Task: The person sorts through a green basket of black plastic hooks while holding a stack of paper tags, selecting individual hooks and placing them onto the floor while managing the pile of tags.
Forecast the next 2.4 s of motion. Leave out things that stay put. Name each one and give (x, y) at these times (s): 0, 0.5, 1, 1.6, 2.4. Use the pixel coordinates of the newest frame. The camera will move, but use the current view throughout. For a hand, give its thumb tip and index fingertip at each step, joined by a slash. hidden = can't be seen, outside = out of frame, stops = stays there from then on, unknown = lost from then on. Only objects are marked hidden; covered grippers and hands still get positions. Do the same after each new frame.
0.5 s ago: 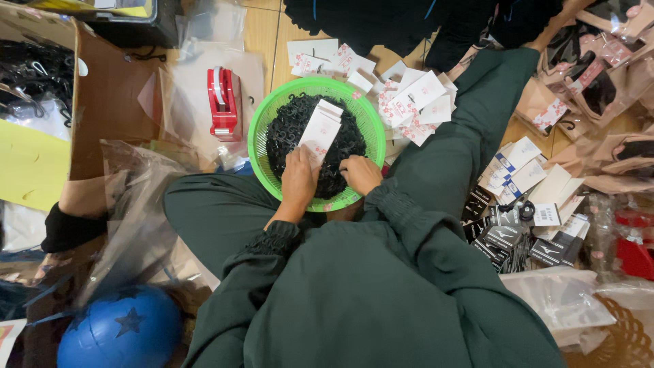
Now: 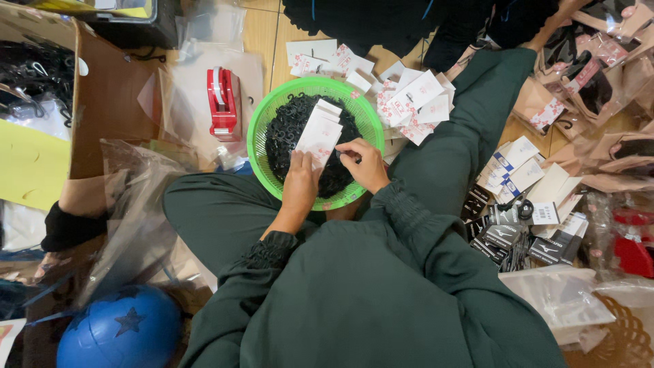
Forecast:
white paper tag with pink flowers: (318, 141) (321, 142) (318, 139) (330, 149) (369, 123)
left hand: (321, 171)/(309, 154) (330, 174)/(311, 154) (318, 169)/(300, 149) (332, 166)/(330, 159) (326, 163)/(324, 149)
right hand: (342, 156)/(337, 149) (340, 160)/(336, 155) (340, 161)/(336, 156) (333, 161)/(334, 154) (365, 133)/(367, 130)

